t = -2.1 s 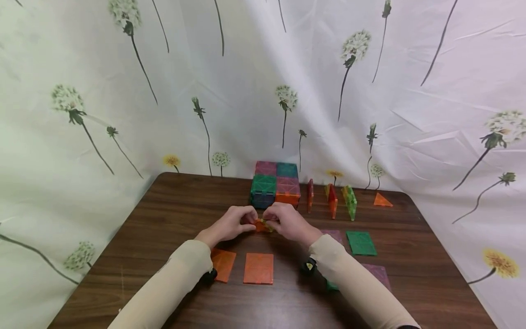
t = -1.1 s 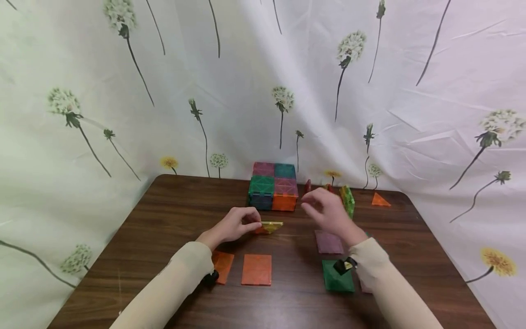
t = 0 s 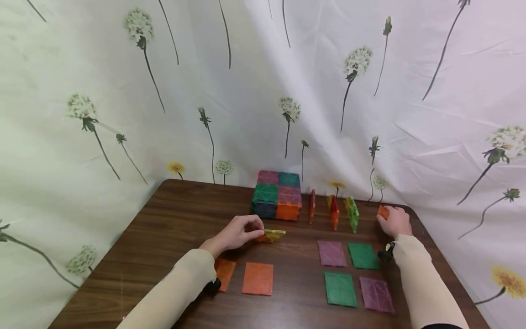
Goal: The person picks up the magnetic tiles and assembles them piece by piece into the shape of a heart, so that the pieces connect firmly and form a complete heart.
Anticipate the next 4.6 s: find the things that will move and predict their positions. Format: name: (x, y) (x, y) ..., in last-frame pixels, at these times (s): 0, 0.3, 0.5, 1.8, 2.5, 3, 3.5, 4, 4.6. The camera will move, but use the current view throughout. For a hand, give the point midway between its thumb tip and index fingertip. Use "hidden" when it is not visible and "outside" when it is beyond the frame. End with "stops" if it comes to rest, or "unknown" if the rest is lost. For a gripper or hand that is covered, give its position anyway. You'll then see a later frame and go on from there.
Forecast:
orange triangle tile: (384, 213) (383, 214) (386, 217) (380, 220) (304, 234) (286, 239) (285, 240) (288, 238) (290, 238)
left hand: (254, 232) (253, 232) (253, 231) (254, 230) (254, 231) (254, 230) (255, 230) (244, 238) (220, 270)
right hand: (371, 212) (372, 218) (374, 223) (375, 220) (300, 235) (279, 237) (275, 234) (278, 232) (281, 232)

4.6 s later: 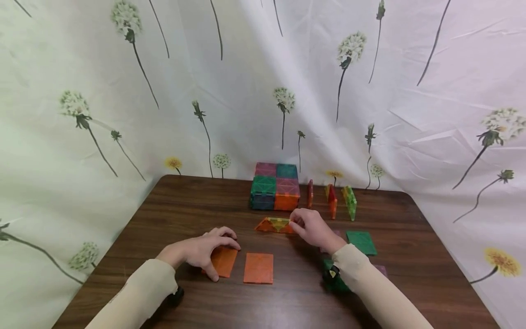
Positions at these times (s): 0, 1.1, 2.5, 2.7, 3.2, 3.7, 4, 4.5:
orange square tile: (224, 260) (248, 226) (255, 224) stops
red, purple and orange trapezoid of triangle tiles: (310, 194) (310, 194) (310, 192) (310, 192) (311, 193) (307, 195) (300, 210) (283, 239)
left hand: (220, 262) (243, 225) (251, 224) stops
right hand: (279, 224) (273, 222) (299, 199) (300, 198) (309, 194) (308, 200) (305, 217) (283, 238)

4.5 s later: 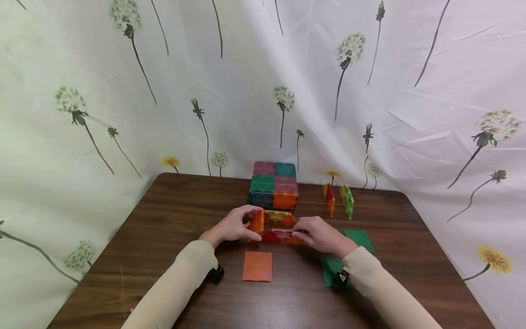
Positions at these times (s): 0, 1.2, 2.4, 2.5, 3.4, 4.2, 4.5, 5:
purple square tile: hidden (328, 240) (309, 229) (307, 230) (297, 226) stops
right hand: (282, 236) (304, 226) (295, 225) (293, 225) (283, 227) (287, 227) (308, 226) (344, 242)

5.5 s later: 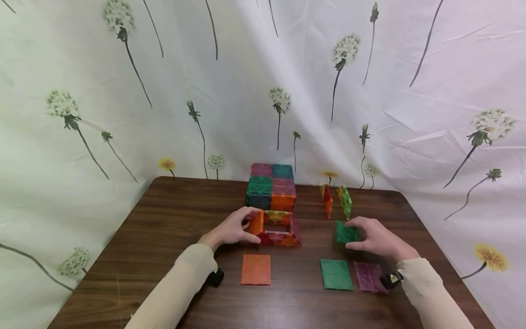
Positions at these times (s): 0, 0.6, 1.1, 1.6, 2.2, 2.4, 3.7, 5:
orange triangle tile: (268, 219) (268, 219) hidden hidden hidden hidden hidden (261, 203)
orange triangle tile: (286, 220) hidden hidden hidden hidden hidden hidden (283, 203)
orange square tile: (256, 225) (256, 224) (256, 225) (255, 225) (257, 224) (257, 224) (255, 219) (253, 211)
purple square tile: (296, 229) hidden hidden hidden (295, 226) (295, 225) (296, 219) (291, 212)
green square tile: (348, 234) (293, 217) (277, 222) (276, 222) (277, 221) (277, 221) (277, 223) (272, 222)
left hand: (252, 224) (251, 224) (251, 224) (251, 224) (252, 223) (252, 223) (252, 217) (248, 207)
right hand: (333, 236) (280, 222) (264, 226) (267, 223) (278, 224) (278, 223) (276, 217) (274, 207)

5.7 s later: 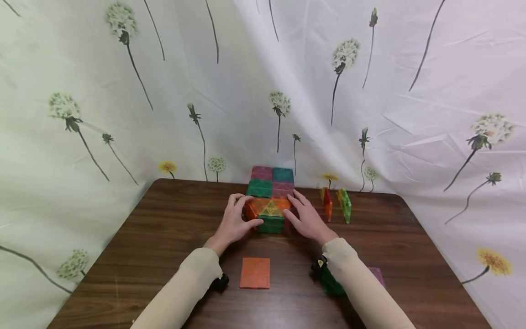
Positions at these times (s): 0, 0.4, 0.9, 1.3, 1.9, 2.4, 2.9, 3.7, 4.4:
yellow triangle tile: (271, 211) (260, 211) (248, 209) (244, 200) (245, 189) stops
orange triangle tile: (261, 206) (252, 204) (246, 197) (250, 190) (252, 181) stops
orange triangle tile: (281, 206) (274, 210) (261, 210) (255, 207) (251, 197) stops
purple square tile: (288, 217) (277, 225) (261, 227) (254, 223) (248, 212) stops
green square tile: (270, 225) (258, 227) (243, 222) (237, 208) (237, 194) hidden hidden hidden hidden
multicolored box of square tiles: (271, 184) (273, 188) (278, 192) (283, 196) stops
orange square tile: (255, 272) (255, 272) (255, 272) (255, 272) (255, 272) (255, 272) (257, 273) (258, 268) (260, 257)
left hand: (247, 208) (235, 214) (227, 211) (233, 205) (230, 197) (231, 206) (252, 274) (255, 268) (256, 259)
right hand: (275, 203) (270, 210) (261, 218) (267, 213) (285, 208) (306, 199) (316, 204) (320, 204) (330, 204)

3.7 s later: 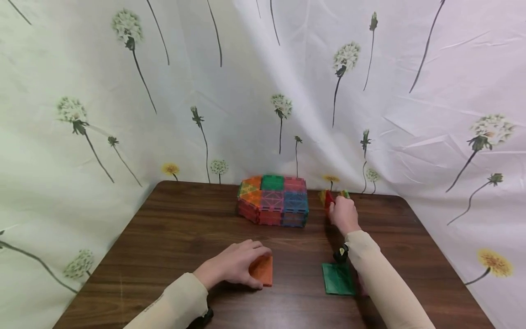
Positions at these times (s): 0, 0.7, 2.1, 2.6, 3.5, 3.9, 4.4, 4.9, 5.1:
orange square tile: (261, 270) (263, 259) (267, 239) stops
yellow, red and orange trapezoid of triangle tiles: (328, 200) (334, 201) (292, 234) (287, 233) stops
yellow and green trapezoid of triangle tiles: (345, 195) (345, 195) (345, 195) (345, 195) (345, 195) (345, 195) (344, 204) stops
left hand: (258, 269) (259, 260) (262, 238) stops
right hand: (323, 205) (332, 205) (290, 231) (285, 231) (283, 228) (286, 226) (340, 201) (344, 205) (345, 208)

